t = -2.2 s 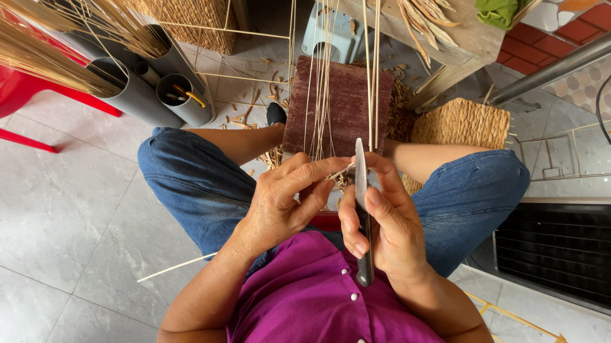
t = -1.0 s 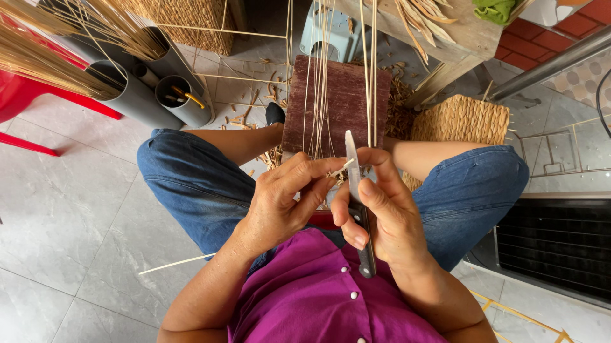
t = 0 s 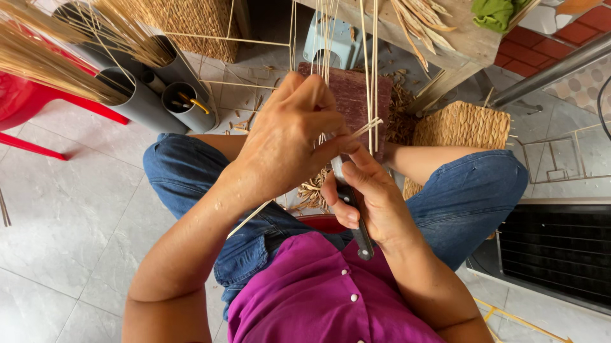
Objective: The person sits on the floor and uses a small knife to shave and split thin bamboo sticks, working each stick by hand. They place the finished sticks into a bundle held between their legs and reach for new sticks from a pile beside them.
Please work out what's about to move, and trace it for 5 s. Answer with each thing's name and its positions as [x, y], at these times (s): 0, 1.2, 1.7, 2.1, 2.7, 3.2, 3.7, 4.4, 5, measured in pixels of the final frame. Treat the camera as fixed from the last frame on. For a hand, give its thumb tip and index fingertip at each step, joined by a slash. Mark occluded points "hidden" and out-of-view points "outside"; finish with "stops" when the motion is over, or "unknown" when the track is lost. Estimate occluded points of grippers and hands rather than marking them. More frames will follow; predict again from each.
small black-handled knife: [348, 202] [331, 208] [352, 181] [329, 196] [331, 201] [328, 196] [334, 202] [334, 205] [359, 178]
thin bamboo strip: [277, 193] [328, 135] [362, 113] [341, 88] [326, 46] [321, 57] hidden hidden hidden
long flat bamboo stick: hidden hidden hidden hidden hidden hidden [365, 53] [366, 46] [268, 96]
left hand: [350, 144]/[343, 129] [382, 66]/[376, 65] [344, 139]/[341, 134] [347, 81]/[342, 84] [328, 20]/[327, 23] [322, 67]/[317, 61] [364, 92]/[356, 93] [370, 85]/[366, 90] [323, 136]/[323, 129]
right hand: [351, 165]/[336, 142] [317, 174]/[308, 169] [345, 153]/[334, 142] [320, 177]/[313, 175] [321, 183]/[315, 180] [321, 178]/[315, 178] [320, 178]/[314, 177] [322, 178]/[315, 178] [363, 158]/[343, 160]

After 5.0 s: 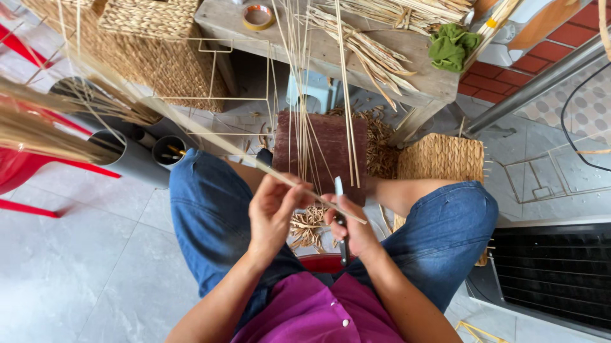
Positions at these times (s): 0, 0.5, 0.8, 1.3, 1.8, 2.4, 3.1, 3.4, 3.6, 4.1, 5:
small black-handled knife: [341, 220] [360, 235] [328, 246] outside outside [299, 307] [295, 324] [293, 326] [294, 330] [297, 328] [309, 309]
long flat bamboo stick: [243, 155] [208, 229] [189, 274] [212, 289] [200, 285] [196, 280] [192, 282] [191, 284] [193, 286] [191, 299] [185, 303]
left hand: [297, 188]/[297, 181] [257, 233]/[266, 238] [269, 269]/[269, 255] [248, 256]/[254, 241] [242, 255]/[244, 237] [251, 281]/[255, 267] [251, 297]/[253, 284] [251, 298]/[253, 285] [256, 303]/[258, 289] [263, 312]/[268, 303] [259, 295]/[258, 289]
right hand: [342, 201]/[324, 203] [342, 236]/[337, 232] [302, 249]/[299, 246] outside outside [297, 295]/[268, 257] [290, 312]/[263, 283] [290, 313]/[264, 289] [292, 316]/[266, 296] [295, 312]/[279, 299] [308, 291]/[292, 275]

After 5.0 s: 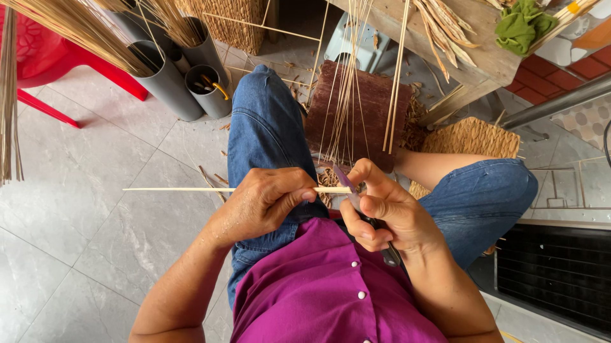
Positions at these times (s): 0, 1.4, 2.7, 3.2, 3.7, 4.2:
small black-handled knife: [366, 215] [366, 198] [349, 193] [323, 196] [370, 204] [386, 143]
long flat bamboo stick: [243, 190] [337, 172] [370, 145] [367, 89] [356, 31] [413, 65]
left hand: [315, 197]/[311, 195] [308, 182]/[311, 188] [345, 156]/[346, 151] [432, 12]/[424, 29] outside [422, 52]/[422, 55]
right hand: [369, 198]/[352, 184] [367, 176]/[356, 166] [336, 161]/[326, 171] [308, 180]/[298, 176] [350, 182]/[340, 181] [389, 124]/[376, 122]

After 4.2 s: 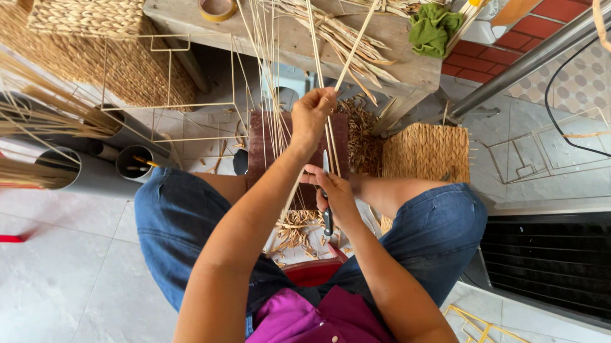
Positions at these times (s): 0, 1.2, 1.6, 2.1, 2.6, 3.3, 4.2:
small black-handled knife: [327, 192] [340, 179] [351, 180] [353, 181] [370, 177] [364, 237] [281, 297]
long flat bamboo stick: [329, 107] [335, 133] [329, 122] [323, 106] [296, 116] [309, 234] outside
split bamboo strip: hidden hidden [343, 137] [344, 127] [339, 119] stops
left hand: [333, 93]/[335, 94] [335, 128]/[334, 128] [328, 127]/[328, 129] [322, 106]/[325, 104] [191, 208]/[196, 195] [135, 323]/[141, 307] [206, 300]/[209, 292]
right hand: [322, 174]/[311, 172] [331, 163]/[328, 167] [343, 164]/[340, 167] [346, 161]/[343, 157] [361, 161]/[354, 150] [345, 225]/[327, 214] [283, 282]/[253, 274]

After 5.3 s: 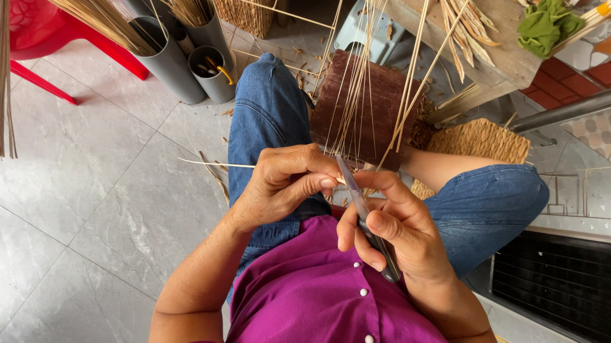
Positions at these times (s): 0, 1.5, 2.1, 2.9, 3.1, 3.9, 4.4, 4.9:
small black-handled knife: [367, 218] [372, 222] [370, 216] [370, 209] [371, 205] [379, 205] [377, 199] [385, 201]
long flat bamboo stick: [260, 167] [257, 156] [253, 159] [257, 169] [259, 178] [242, 191] [246, 193] [257, 191]
left hand: [334, 181]/[338, 175] [344, 192]/[345, 180] [346, 188]/[345, 178] [348, 183]/[347, 180] [350, 185]/[349, 181] [354, 188]/[357, 178] [355, 183]/[356, 176] [357, 186]/[359, 182]
right hand: [377, 212]/[353, 176] [380, 215]/[357, 186] [380, 207]/[360, 184] [378, 199]/[366, 183] [377, 194]/[366, 181] [389, 197]/[375, 184] [388, 186]/[374, 180] [392, 191]/[378, 181]

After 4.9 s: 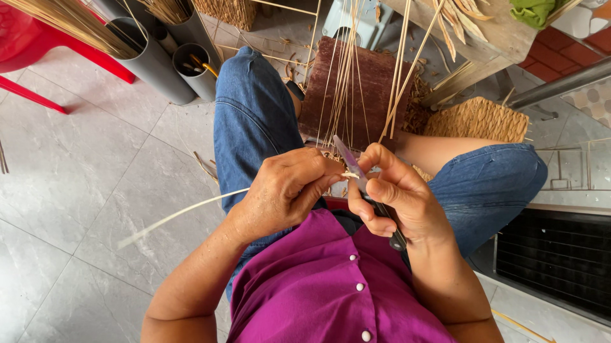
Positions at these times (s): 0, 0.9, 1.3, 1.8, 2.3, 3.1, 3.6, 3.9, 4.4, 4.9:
small black-handled knife: [368, 192] [366, 202] [370, 196] [388, 287] [428, 250] [481, 202] [393, 245] [383, 231] [403, 204] [367, 221]
long flat bamboo stick: [234, 192] [226, 198] [250, 181] [263, 188] [250, 206] [307, 223] [332, 211] [325, 209] [326, 179] [342, 185]
left hand: [338, 179]/[340, 175] [343, 189]/[340, 185] [339, 185]/[342, 175] [335, 256]/[345, 256] [312, 316]/[324, 315] [303, 229]/[303, 222] [311, 207]/[309, 201] [309, 210]/[308, 201] [313, 184]/[309, 178] [324, 185]/[319, 178]
right hand: [374, 182]/[361, 173] [375, 191]/[356, 176] [380, 188]/[363, 175] [410, 265]/[384, 265] unknown

